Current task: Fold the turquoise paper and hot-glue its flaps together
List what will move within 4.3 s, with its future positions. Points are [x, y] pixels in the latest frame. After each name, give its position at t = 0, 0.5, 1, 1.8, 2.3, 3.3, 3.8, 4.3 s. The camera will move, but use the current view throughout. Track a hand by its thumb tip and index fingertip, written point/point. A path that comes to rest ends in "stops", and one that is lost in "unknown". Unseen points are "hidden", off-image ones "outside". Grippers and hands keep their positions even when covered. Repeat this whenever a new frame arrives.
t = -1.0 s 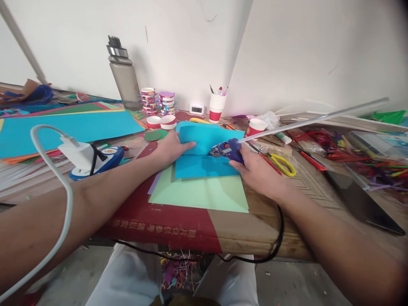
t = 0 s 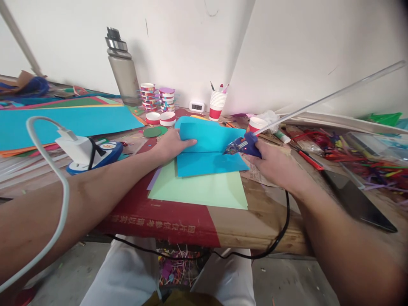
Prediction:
blue hot glue gun: [246, 144] [254, 142] [258, 143] [244, 146] [234, 148] [228, 144] [220, 148] [203, 148]
left hand: [199, 141]/[192, 140] [198, 143]/[192, 138] [198, 144]/[192, 137] [199, 144]/[194, 137] [200, 143]/[194, 137] [195, 132]/[189, 138] unknown
right hand: [246, 155]/[246, 148] [254, 151]/[256, 147] [259, 153]/[261, 150] [246, 156]/[245, 154] [237, 158]/[235, 151] [228, 152]/[229, 150] [221, 158]/[220, 151] [207, 158]/[206, 147]

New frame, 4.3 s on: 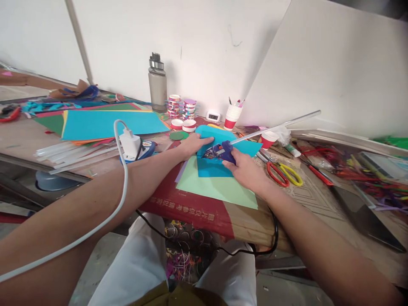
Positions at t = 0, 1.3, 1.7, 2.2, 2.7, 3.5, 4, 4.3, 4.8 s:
blue hot glue gun: [221, 152] [232, 152] [240, 152] [249, 153] [243, 154] [229, 157] [228, 158] [225, 156] [254, 157]
right hand: [224, 161]/[223, 152] [233, 161]/[232, 155] [240, 161]/[240, 157] [249, 162]/[250, 163] [247, 163]/[246, 161] [233, 166]/[231, 160] [232, 166]/[231, 161] [230, 165]/[229, 156] [257, 165]/[257, 162]

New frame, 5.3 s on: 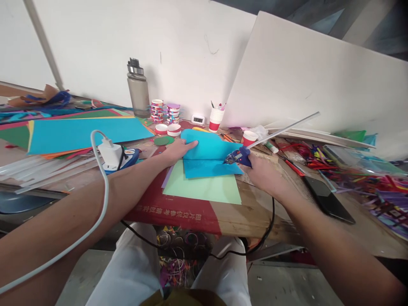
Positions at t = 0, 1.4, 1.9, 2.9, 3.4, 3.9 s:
blue hot glue gun: [240, 157] [238, 158] [233, 161] [241, 159] [253, 159] [253, 158]
right hand: [242, 164]/[243, 160] [241, 163]/[242, 166] [237, 167]/[237, 165] [244, 166]/[245, 166] [254, 165]/[256, 166] [254, 163]/[256, 165]

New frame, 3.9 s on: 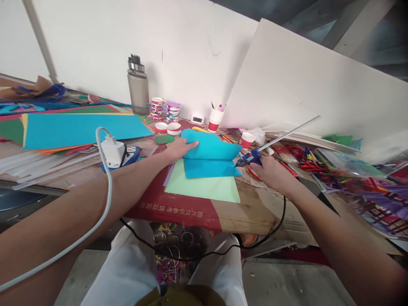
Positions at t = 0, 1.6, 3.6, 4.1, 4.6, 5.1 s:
blue hot glue gun: [251, 158] [231, 155] [228, 157] [224, 154] [241, 159] [253, 159]
right hand: [252, 163]/[254, 165] [229, 161]/[232, 162] [229, 162]/[232, 163] [227, 161]/[230, 163] [243, 164]/[244, 167] [252, 163]/[252, 168]

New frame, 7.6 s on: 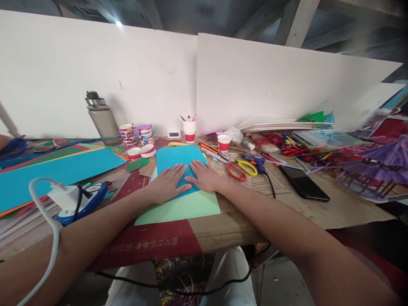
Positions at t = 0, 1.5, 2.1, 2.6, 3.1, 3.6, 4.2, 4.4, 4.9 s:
right hand: [185, 177]/[191, 164] [193, 174]/[197, 163] [184, 177]/[185, 165] [183, 178]/[187, 165] [186, 177]/[190, 165] [189, 172]/[193, 159] [185, 181]/[188, 167] [188, 182]/[189, 168] [202, 160]/[202, 153]

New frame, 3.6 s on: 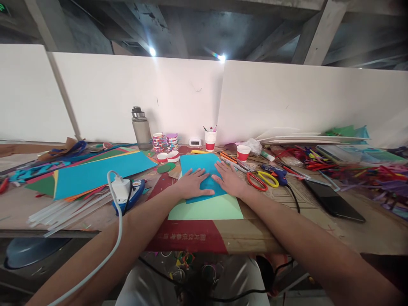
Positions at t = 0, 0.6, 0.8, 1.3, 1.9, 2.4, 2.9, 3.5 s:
right hand: [212, 176]/[214, 165] [208, 184]/[209, 172] [210, 186]/[210, 173] [224, 167]/[223, 160] [227, 197]/[221, 187] [225, 192]/[221, 188] [224, 183]/[225, 185] [225, 184]/[228, 185]

